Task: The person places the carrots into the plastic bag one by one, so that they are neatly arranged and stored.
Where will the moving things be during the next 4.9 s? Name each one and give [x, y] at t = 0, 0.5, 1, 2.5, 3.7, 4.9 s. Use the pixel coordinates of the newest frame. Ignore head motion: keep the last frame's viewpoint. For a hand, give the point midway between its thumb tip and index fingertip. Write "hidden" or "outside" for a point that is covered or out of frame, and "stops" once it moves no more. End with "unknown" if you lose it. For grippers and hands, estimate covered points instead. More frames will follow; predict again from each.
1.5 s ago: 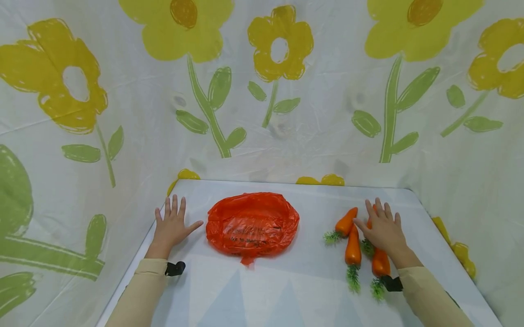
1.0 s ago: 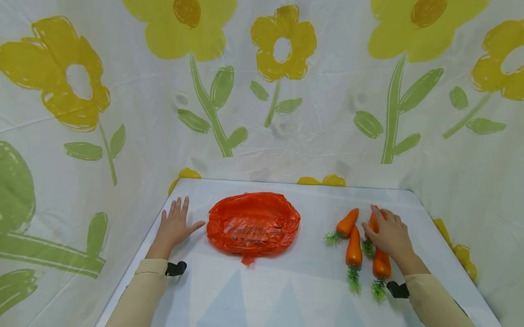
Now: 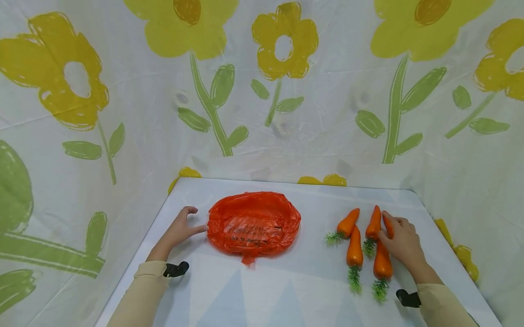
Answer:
left hand: [200, 220] [206, 221] [212, 222] [218, 225] [220, 227] [225, 228]
right hand: [383, 223] [390, 228] [395, 231] stops

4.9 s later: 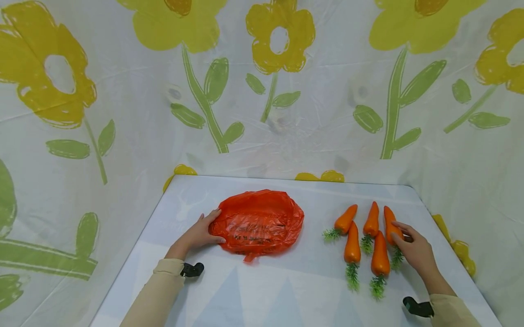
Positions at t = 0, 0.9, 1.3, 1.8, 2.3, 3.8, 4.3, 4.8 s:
red plastic bag: [257, 223] [260, 221] [261, 221] [263, 221] [265, 221] [269, 222] stops
orange toy carrot with green leaves: [391, 226] [382, 223] [380, 223] [375, 222] [371, 221] [356, 219] [348, 218] [343, 218]
right hand: [393, 228] [383, 225] [381, 224] [377, 224] [373, 223] [357, 221] [350, 221] [345, 221]

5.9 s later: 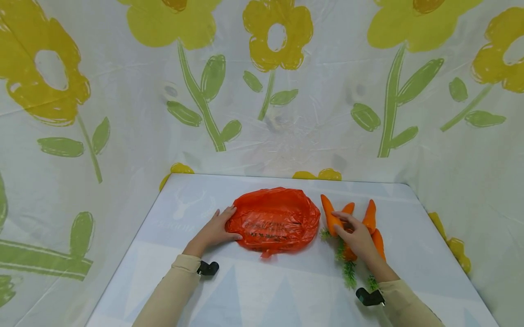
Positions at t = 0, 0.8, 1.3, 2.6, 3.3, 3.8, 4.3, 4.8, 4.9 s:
orange toy carrot with green leaves: [331, 215] [325, 213] [322, 212] [309, 217] [303, 220] [297, 221] [290, 222] [283, 221] [283, 222]
right hand: [332, 219] [326, 217] [324, 218] [311, 221] [305, 223] [298, 225] [291, 226] [284, 225] [283, 225]

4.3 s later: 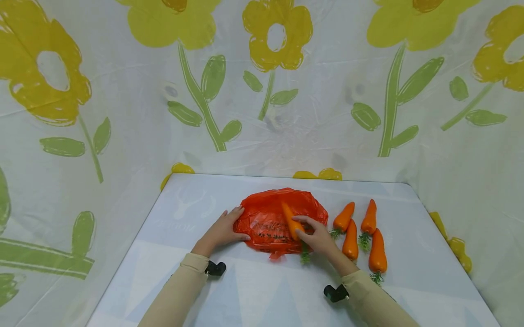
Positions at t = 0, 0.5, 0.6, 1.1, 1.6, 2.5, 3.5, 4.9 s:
orange toy carrot with green leaves: [291, 222] [284, 221] [283, 221] [278, 220] [271, 220] [261, 219] [256, 220] [255, 219]
right hand: [292, 225] [284, 225] [283, 224] [278, 224] [271, 224] [259, 221] [252, 224] [255, 220]

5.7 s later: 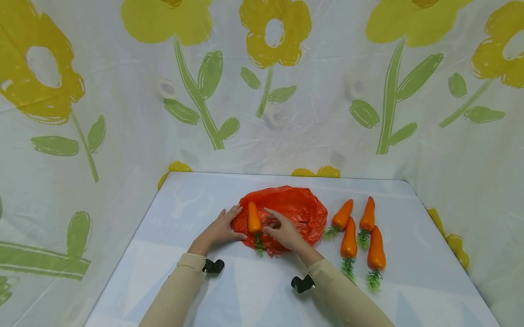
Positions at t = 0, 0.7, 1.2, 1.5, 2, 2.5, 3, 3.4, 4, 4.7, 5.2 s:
right hand: [261, 219] [270, 220] [275, 220] [279, 220] [285, 220] [291, 219] [299, 217] [305, 217] [314, 216] [325, 216] [334, 217]

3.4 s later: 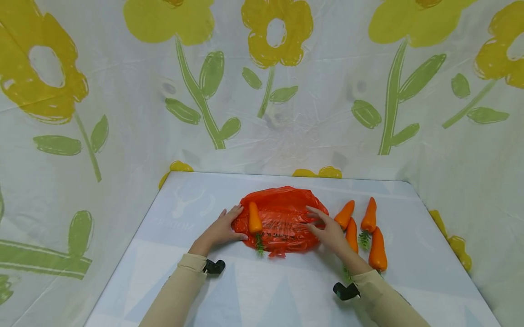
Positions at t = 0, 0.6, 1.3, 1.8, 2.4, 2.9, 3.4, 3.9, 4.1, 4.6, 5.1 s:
right hand: [306, 217] [315, 217] [326, 216] [335, 218] [345, 221] [357, 222] [369, 226] [377, 232] [379, 234] [379, 242] [374, 248]

